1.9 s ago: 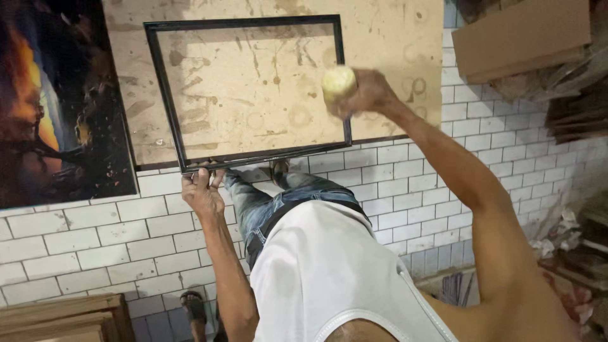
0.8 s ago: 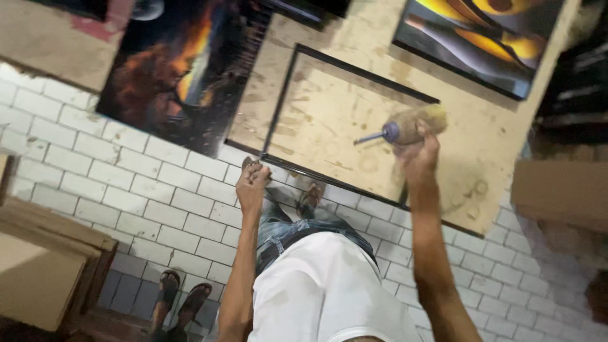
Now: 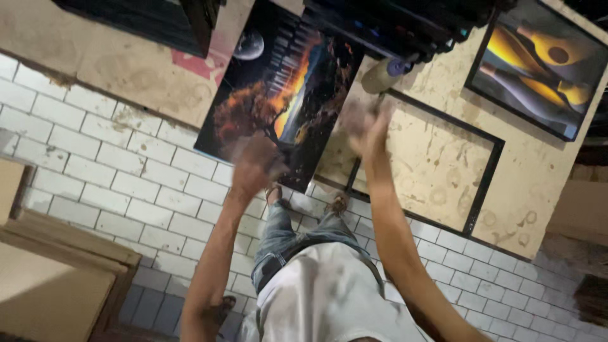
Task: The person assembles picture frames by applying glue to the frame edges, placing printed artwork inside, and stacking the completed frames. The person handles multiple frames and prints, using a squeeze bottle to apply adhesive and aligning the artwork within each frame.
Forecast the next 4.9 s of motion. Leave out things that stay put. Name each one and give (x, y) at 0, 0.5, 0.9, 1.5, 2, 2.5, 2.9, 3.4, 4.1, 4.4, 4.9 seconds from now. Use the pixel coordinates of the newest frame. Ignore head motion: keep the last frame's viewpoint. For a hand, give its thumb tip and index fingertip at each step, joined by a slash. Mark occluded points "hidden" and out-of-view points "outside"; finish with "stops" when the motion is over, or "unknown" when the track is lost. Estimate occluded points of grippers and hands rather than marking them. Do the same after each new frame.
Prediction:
sunset, tree and moon print: (280, 95) (290, 103) (292, 105) (296, 132) (302, 163) (378, 182) (416, 175) (432, 166) (424, 167) (422, 168) (417, 166)
left hand: (276, 166)/(270, 150) (230, 131)/(212, 135) (240, 135)/(219, 135) (239, 165)/(215, 160) (264, 230)/(260, 237) (378, 254)/(374, 253) (344, 184)/(331, 169) (359, 179)/(350, 162) (358, 180)/(347, 161) (349, 182)/(339, 166) (336, 194)/(326, 186)
right hand: (377, 102)/(356, 100) (315, 201)/(311, 200) (315, 201)/(311, 200) (312, 223)/(310, 220) (368, 228)/(364, 225) (420, 226)/(415, 213) (455, 211)/(460, 195) (475, 199)/(477, 181) (467, 200)/(476, 184) (472, 202)/(479, 190) (457, 230)/(453, 224)

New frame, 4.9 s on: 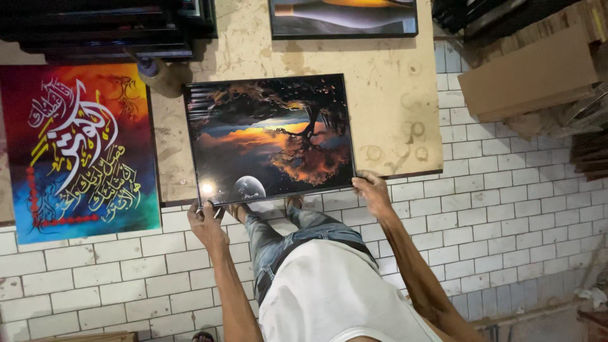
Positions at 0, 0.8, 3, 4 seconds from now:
black picture frame: (270, 139) (268, 145) outside outside
sunset, tree and moon print: (270, 139) (268, 145) outside outside
left hand: (207, 204)/(199, 200) (204, 204)/(188, 203) (322, 78)/(322, 81) (262, 46)/(253, 37)
right hand: (354, 178)/(353, 173) (333, 93)/(342, 83) (412, 20)/(418, 13) (395, 33)/(400, 25)

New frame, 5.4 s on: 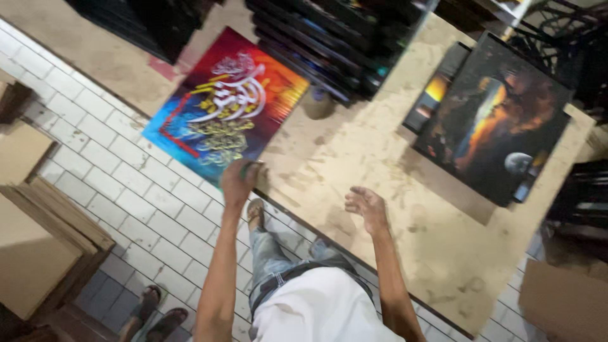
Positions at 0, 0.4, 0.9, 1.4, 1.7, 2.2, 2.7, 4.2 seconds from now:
glue squeeze bottle: (318, 102) (318, 102) (318, 102) (318, 102) (318, 102) (318, 103) (353, 215) (325, 223)
black picture frame: hidden hidden hidden (187, 40) (338, 189) (372, 206) stops
left hand: (255, 168)/(252, 161) (164, 166)/(162, 163) (170, 207)/(173, 205) (172, 146)/(173, 138) (221, 167)/(223, 158) (325, 109)/(310, 78) (348, 227)/(351, 199) (291, 231)/(282, 215)
right hand: (356, 195)/(354, 187) (221, 57)/(225, 46) outside (278, 123)/(287, 111) (369, 274)/(370, 269) (415, 299)/(418, 296) (376, 231)/(343, 212) (319, 232)/(328, 217)

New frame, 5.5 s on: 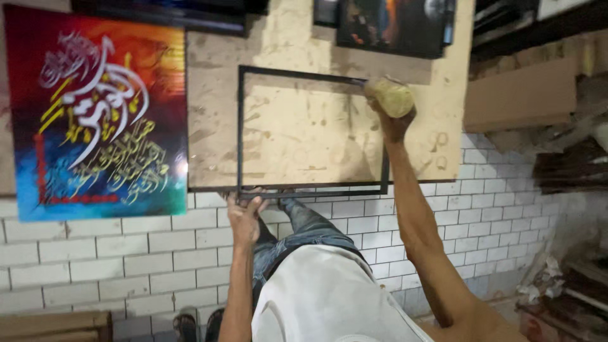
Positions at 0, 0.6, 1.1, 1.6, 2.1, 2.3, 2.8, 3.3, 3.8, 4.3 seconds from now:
glue squeeze bottle: (390, 97) (383, 145) (389, 194) (259, 154) (371, 170) (398, 162) (377, 70) (387, 142) (253, 79) (216, 56)
rainbow calligraphy print: (99, 114) (99, 114) (99, 114) (99, 114) (99, 114) (99, 114) (99, 114) (99, 114) (99, 114) (123, 114)
left hand: (259, 199)/(244, 188) (255, 197)/(244, 189) (257, 197)/(245, 190) (225, 196)/(247, 179) (213, 204)/(238, 185) (242, 195)/(238, 191) (240, 194)/(235, 189) (245, 185)/(243, 185) (171, 206)/(160, 201) (67, 186)/(41, 182)
right hand: (369, 97)/(389, 82) (374, 145)/(383, 124) (379, 200)/(386, 179) (259, 173)/(260, 146) (360, 181)/(364, 162) (388, 174)/(394, 154) (363, 81)/(376, 53) (376, 153)/(379, 136) (262, 48)/(230, 58) (200, 146)/(207, 148)

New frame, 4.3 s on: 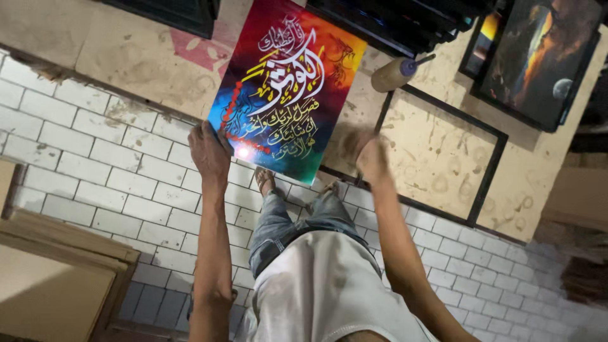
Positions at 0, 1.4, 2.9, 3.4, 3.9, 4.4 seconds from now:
rainbow calligraphy print: (285, 91) (290, 130) (416, 151) (416, 152) (403, 156) (399, 155)
black picture frame: (432, 152) (432, 152) (432, 152) (432, 152) (421, 158) (412, 157)
left hand: (222, 131)/(207, 121) (246, 196)/(234, 208) (355, 168)/(343, 147) (357, 176)/(342, 150) (345, 178)/(331, 153) (342, 174)/(328, 158)
right hand: (343, 137)/(343, 140) (348, 197)/(348, 189) (461, 184)/(461, 172) (461, 187)/(464, 173) (453, 207)/(457, 203) (438, 217)/(441, 220)

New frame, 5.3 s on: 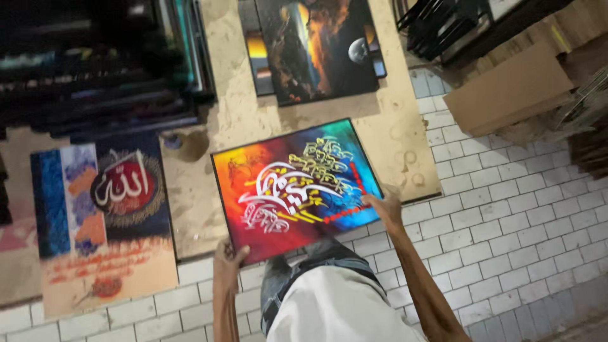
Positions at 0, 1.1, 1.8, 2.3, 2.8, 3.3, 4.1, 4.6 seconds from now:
glue squeeze bottle: (187, 144) (187, 144) (187, 144) (187, 144) (187, 144) (187, 144) (183, 149) (307, 151)
rainbow calligraphy print: (298, 190) (305, 46) (303, 48) (310, 40) (311, 35) stops
black picture frame: (298, 190) (306, 44) (303, 48) (310, 40) (311, 35) stops
left hand: (248, 249)/(239, 237) (257, 103)/(248, 104) (264, 113)/(249, 108) (252, 87)/(248, 80) (251, 85)/(241, 81) (219, 187)/(214, 181) outside (142, 310)/(144, 281)
right hand: (366, 198)/(371, 198) (387, 83)/(385, 86) (376, 95)/(376, 98) (383, 77)/(380, 80) (391, 72)/(387, 74) (307, 161)/(301, 164) (204, 120)/(187, 128) (326, 139)/(317, 131)

